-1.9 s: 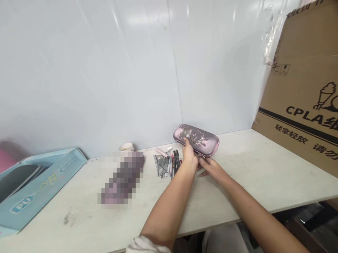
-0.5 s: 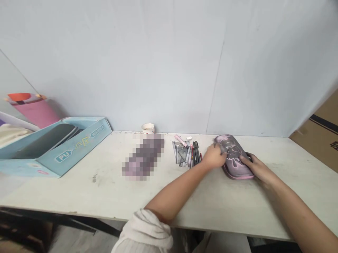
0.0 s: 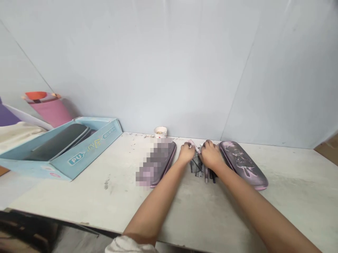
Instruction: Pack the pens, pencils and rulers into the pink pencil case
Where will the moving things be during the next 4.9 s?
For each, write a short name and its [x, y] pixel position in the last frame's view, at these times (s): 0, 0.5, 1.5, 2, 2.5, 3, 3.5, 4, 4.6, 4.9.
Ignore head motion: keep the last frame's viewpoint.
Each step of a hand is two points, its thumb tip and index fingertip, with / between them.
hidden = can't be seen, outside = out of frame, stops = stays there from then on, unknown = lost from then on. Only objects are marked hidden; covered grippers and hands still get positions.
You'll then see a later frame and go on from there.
slim pale pink pen: hidden [198, 146] [212, 159] [220, 160] [221, 161] [222, 165] [222, 163] [226, 161] stops
left hand: [195, 146]/[193, 145] [189, 133]/[198, 138] [208, 156]/[212, 156] [211, 160]/[213, 161] [210, 162]/[210, 164] [210, 166]/[210, 165] [209, 166]/[209, 164] [205, 163]/[205, 163] [195, 158]/[197, 155] [198, 159]/[199, 155]
right hand: [200, 152]/[202, 150] [206, 160]/[204, 155] [217, 166]/[218, 166] [231, 161]/[235, 169] [230, 160]/[227, 162] [230, 165]/[228, 160] [232, 164]/[231, 162] [235, 162]/[233, 162] [233, 165]/[227, 162] [232, 165]/[227, 162]

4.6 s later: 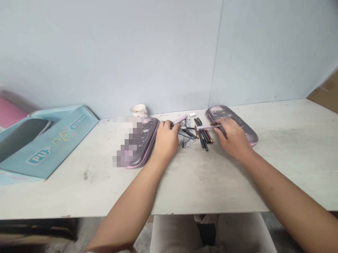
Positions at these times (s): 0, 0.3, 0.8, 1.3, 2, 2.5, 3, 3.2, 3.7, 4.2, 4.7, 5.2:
pink hard-shell pencil case: [232, 124] [232, 124] [232, 124] [232, 124] [232, 124] [225, 124] [209, 125] stops
pink hard-shell pencil case: [137, 143] [137, 143] [137, 143] [137, 143] [137, 143] [137, 143] [141, 144] [149, 145] [184, 187] [230, 122] [234, 107] [307, 121]
slim pale pink pen: [208, 127] [208, 127] [207, 127] [199, 130] [199, 132] [189, 136] [189, 136] hidden hidden hidden hidden hidden
left hand: [177, 131]/[180, 127] [179, 130]/[182, 126] [181, 131]/[185, 126] [191, 135]/[192, 134] [194, 134]/[195, 132] [189, 118]/[188, 116] [147, 130]/[142, 140] [155, 138]/[157, 129] [198, 196]/[198, 164] unknown
right hand: [216, 128]/[211, 126] [215, 129]/[210, 127] [216, 129]/[210, 127] [215, 127]/[216, 133] [210, 132]/[211, 134] [226, 121]/[230, 119] [202, 128]/[203, 121] [198, 112]/[191, 110] [225, 165]/[231, 167] [326, 149]/[283, 152] [278, 151]/[256, 149] outside/[322, 112]

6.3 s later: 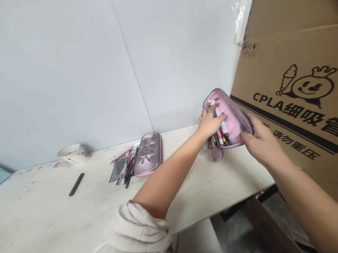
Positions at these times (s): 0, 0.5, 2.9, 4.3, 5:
pink hard-shell pencil case: [228, 121] [190, 139] [231, 161] [211, 153] [211, 153]
bunch of pens, pencils and rulers: [219, 134] [188, 157] stops
left hand: [223, 118]/[216, 108] [181, 142]/[179, 134] [213, 157]/[206, 146] unknown
right hand: [238, 135]/[234, 114] [191, 145]/[185, 133] [235, 154]/[234, 151] [182, 170]/[187, 169] [190, 149]/[194, 148]

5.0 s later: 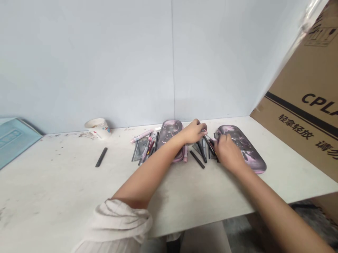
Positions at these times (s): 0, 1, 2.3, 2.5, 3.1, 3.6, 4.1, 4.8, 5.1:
slim pale pink pen: [208, 136] [211, 131] [214, 133] [215, 132] [224, 125] [221, 126] [213, 127] [209, 140] hidden
left hand: [206, 134]/[207, 131] [205, 131]/[204, 135] [209, 134]/[206, 138] [210, 134]/[206, 138] [203, 129]/[202, 129] [211, 129]/[209, 135] [204, 129]/[203, 129] [200, 136]/[210, 126] [210, 146]/[205, 133]
right hand: [216, 142]/[218, 142] [221, 129]/[218, 130] [222, 128]/[221, 128] [221, 129]/[220, 128] [229, 126]/[226, 123] [228, 125]/[225, 123] [222, 127]/[221, 127] [212, 136]/[217, 144] [220, 132]/[221, 137]

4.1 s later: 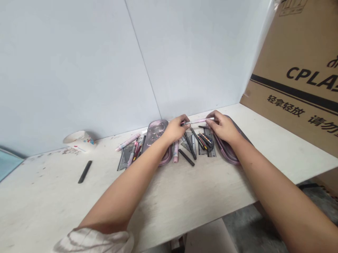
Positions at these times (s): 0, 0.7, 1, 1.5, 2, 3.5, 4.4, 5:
pink hard-shell pencil case: [157, 139] [157, 139] [157, 139] [157, 139] [160, 142] [115, 127] [134, 140] [147, 139]
pink hard-shell pencil case: [230, 141] [230, 141] [230, 141] [226, 139] [215, 134] stops
bunch of pens, pencils and rulers: [198, 144] [198, 144] [200, 144] [198, 143] [187, 147] [159, 171] stops
slim pale pink pen: [199, 122] [197, 136] hidden hidden hidden hidden hidden hidden
left hand: [190, 126]/[189, 126] [189, 134]/[198, 121] [198, 142]/[193, 130] [204, 144]/[194, 134] [175, 153]/[171, 137] [105, 156]/[82, 149] [121, 163]/[117, 148] [124, 162]/[117, 148]
right hand: [207, 120]/[207, 120] [199, 131]/[206, 139] [207, 125]/[209, 131] [231, 154]/[230, 140] [194, 144]/[194, 136] [155, 148]/[152, 140] [150, 153]/[153, 150] [170, 137]/[170, 137]

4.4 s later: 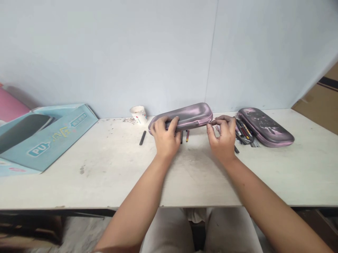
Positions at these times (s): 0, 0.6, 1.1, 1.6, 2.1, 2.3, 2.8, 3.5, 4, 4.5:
pink hard-shell pencil case: [181, 118] [193, 120] [189, 112] [181, 109] [180, 107] [183, 112] [184, 122] [191, 129] [201, 131] [216, 131]
left hand: [178, 131]/[178, 118] [185, 129]/[182, 117] [189, 127]/[183, 118] [180, 123]/[175, 120] [176, 120]/[180, 120] [178, 120]/[181, 121] [186, 124]/[173, 117] [181, 124]/[182, 121] [192, 131]/[189, 118] [197, 137]/[198, 127]
right hand: [210, 126]/[212, 125] [229, 118]/[226, 118] [217, 122]/[216, 124] [220, 122]/[219, 122] [198, 131]/[196, 134] [219, 117]/[211, 123] [196, 138]/[200, 134] [216, 134]/[214, 129] [226, 136]/[222, 131] [243, 136]/[239, 132]

